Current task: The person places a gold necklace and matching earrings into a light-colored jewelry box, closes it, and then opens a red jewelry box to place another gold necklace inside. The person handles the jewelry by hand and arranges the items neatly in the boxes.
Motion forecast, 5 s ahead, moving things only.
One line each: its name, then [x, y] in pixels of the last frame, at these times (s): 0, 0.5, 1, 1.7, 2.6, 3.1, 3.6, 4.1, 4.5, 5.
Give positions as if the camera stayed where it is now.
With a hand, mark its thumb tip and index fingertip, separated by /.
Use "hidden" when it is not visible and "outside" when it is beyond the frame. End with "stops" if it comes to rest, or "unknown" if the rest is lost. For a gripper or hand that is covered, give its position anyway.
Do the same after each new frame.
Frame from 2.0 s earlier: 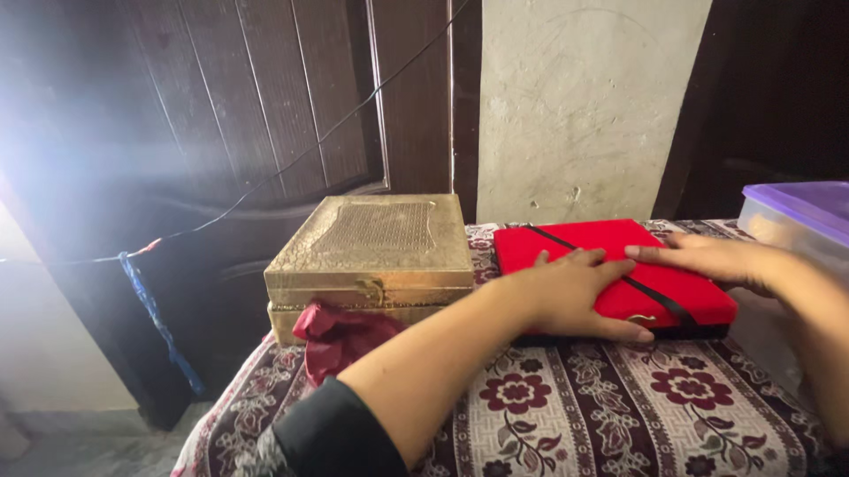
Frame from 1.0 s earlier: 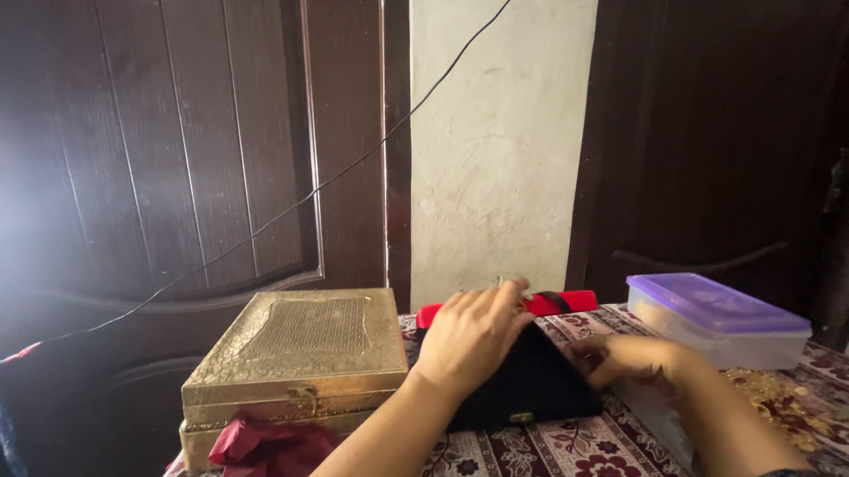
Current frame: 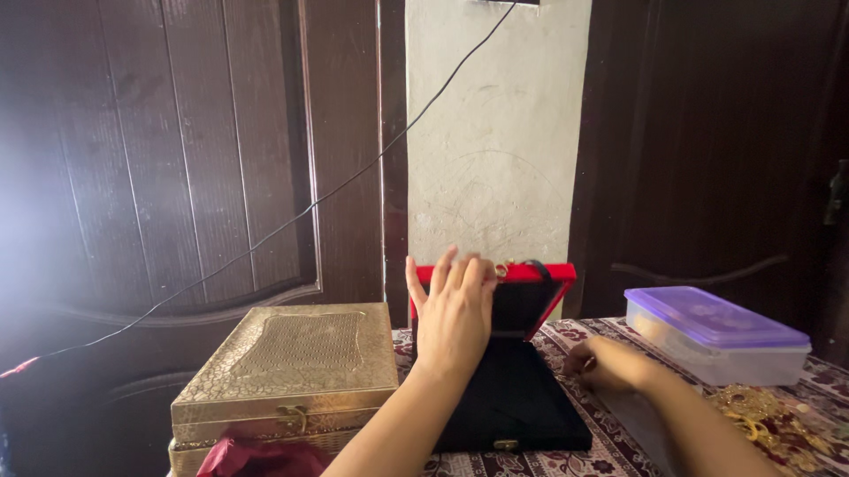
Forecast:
red velvet jewelry box: [501, 358] [490, 332] [489, 340] [493, 353] [489, 345] stops
left hand: [488, 285]/[485, 273] [462, 294]/[450, 254] [440, 369]/[424, 335] [483, 370]/[454, 337] [499, 413]/[491, 389] [496, 431]/[500, 421] [488, 356]/[484, 346] [456, 346]/[462, 340] [431, 365]/[428, 361] [438, 412]/[424, 406]
right hand: [577, 382]/[569, 373] [530, 309]/[545, 292] [532, 290]/[536, 295] [523, 315]/[518, 305] [525, 290]/[536, 296] [543, 254]/[556, 252] [510, 351]/[502, 357] [532, 347]/[532, 363] [573, 357]/[561, 364] [570, 365]/[562, 362]

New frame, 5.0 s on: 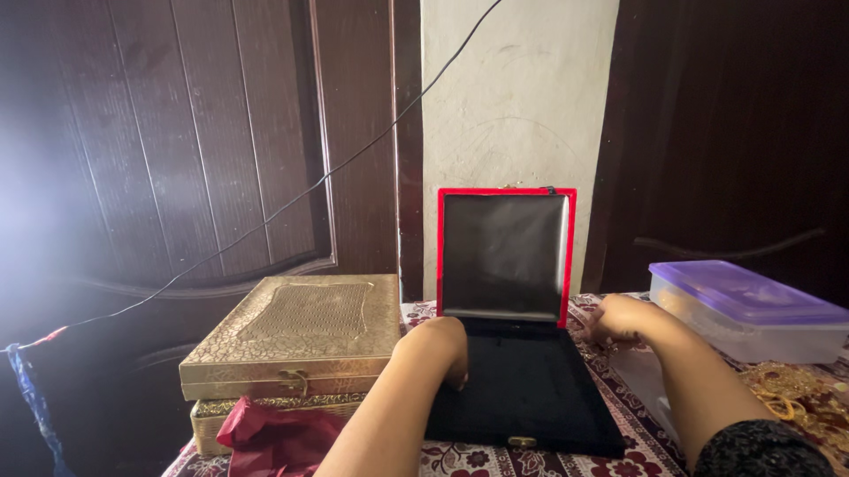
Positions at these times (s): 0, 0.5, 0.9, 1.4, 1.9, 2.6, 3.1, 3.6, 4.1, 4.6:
gold necklace with yellow cord: [792, 394] [792, 394] [792, 394] [792, 394] [792, 394] [709, 407] [657, 387] [643, 376] [639, 378] [624, 363]
clear plastic bag: [643, 382] [643, 382] [643, 382] [643, 382] [643, 382] [655, 406] [639, 401] [629, 394] [633, 406] [638, 410]
left hand: [459, 387]/[444, 380] [474, 385]/[454, 382] [473, 385]/[454, 380] [494, 395]/[472, 371] [561, 381]/[550, 364] [620, 366]/[613, 324] [619, 365]/[581, 310] [594, 379]/[587, 328] [595, 360]/[576, 357] [591, 380]/[589, 363]
right hand: [598, 341]/[589, 337] [581, 318]/[577, 319] [544, 318]/[538, 325] [560, 335]/[551, 333] [574, 356]/[563, 338] [642, 366]/[637, 346] [603, 339]/[590, 316] [621, 335]/[615, 318] [634, 402]/[624, 372] [643, 380]/[625, 356]

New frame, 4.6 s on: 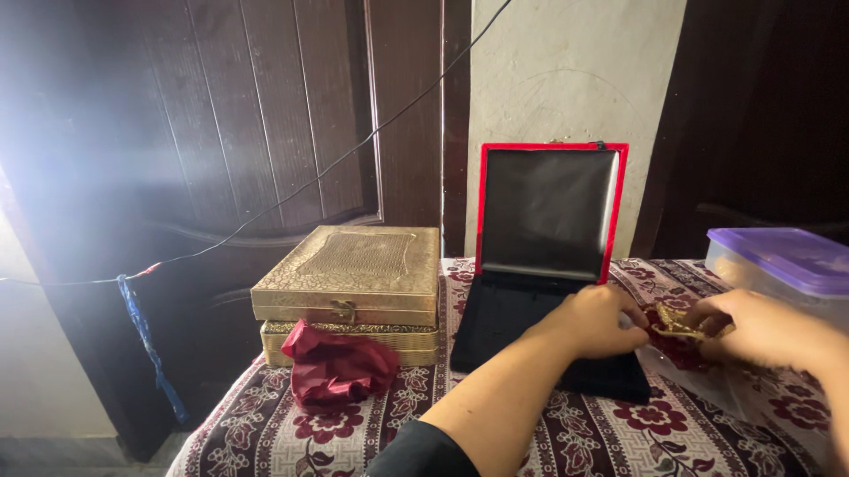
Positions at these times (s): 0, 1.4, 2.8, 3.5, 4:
gold necklace with yellow cord: [679, 326] [788, 136] [561, 309] [532, 309] [542, 282]
clear plastic bag: [690, 374] [723, 388] [678, 352] stops
gold jewelry with dark red beads: [679, 351] [714, 320] [702, 339] stops
left hand: [641, 342]/[641, 325] [697, 360]/[694, 340] [594, 270]/[579, 276] [542, 279]/[500, 281] [551, 244]/[542, 221]
right hand: [700, 349]/[684, 325] outside/[831, 116] [628, 259]/[600, 272] [623, 294]/[632, 295] [600, 305]/[594, 294]

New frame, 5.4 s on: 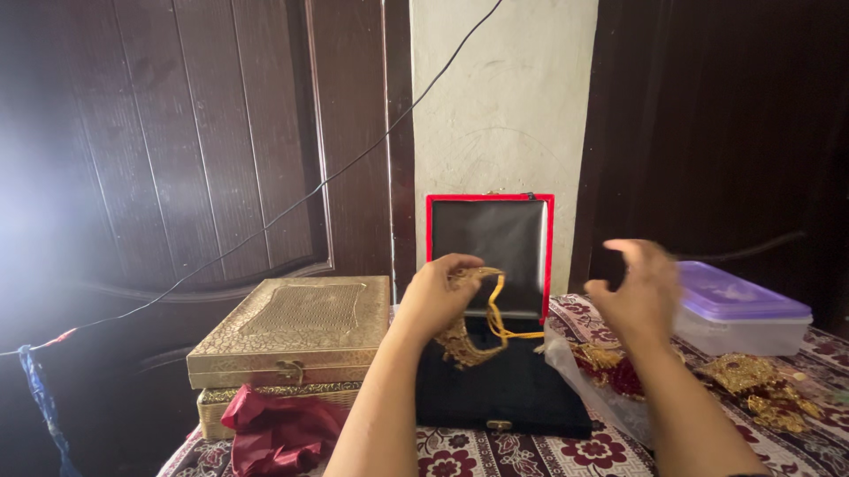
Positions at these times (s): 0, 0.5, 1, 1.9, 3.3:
gold necklace with yellow cord: [468, 334] [464, 316] [471, 357] [450, 358] [453, 357]
left hand: [478, 281]/[477, 261] [459, 267]/[454, 248] [466, 323]/[470, 330] [485, 303]/[472, 300] [470, 285]/[455, 286]
right hand: [594, 285]/[611, 243] [528, 292]/[515, 296] [512, 272]/[504, 271] [482, 291]/[481, 289] [472, 317]/[463, 320]

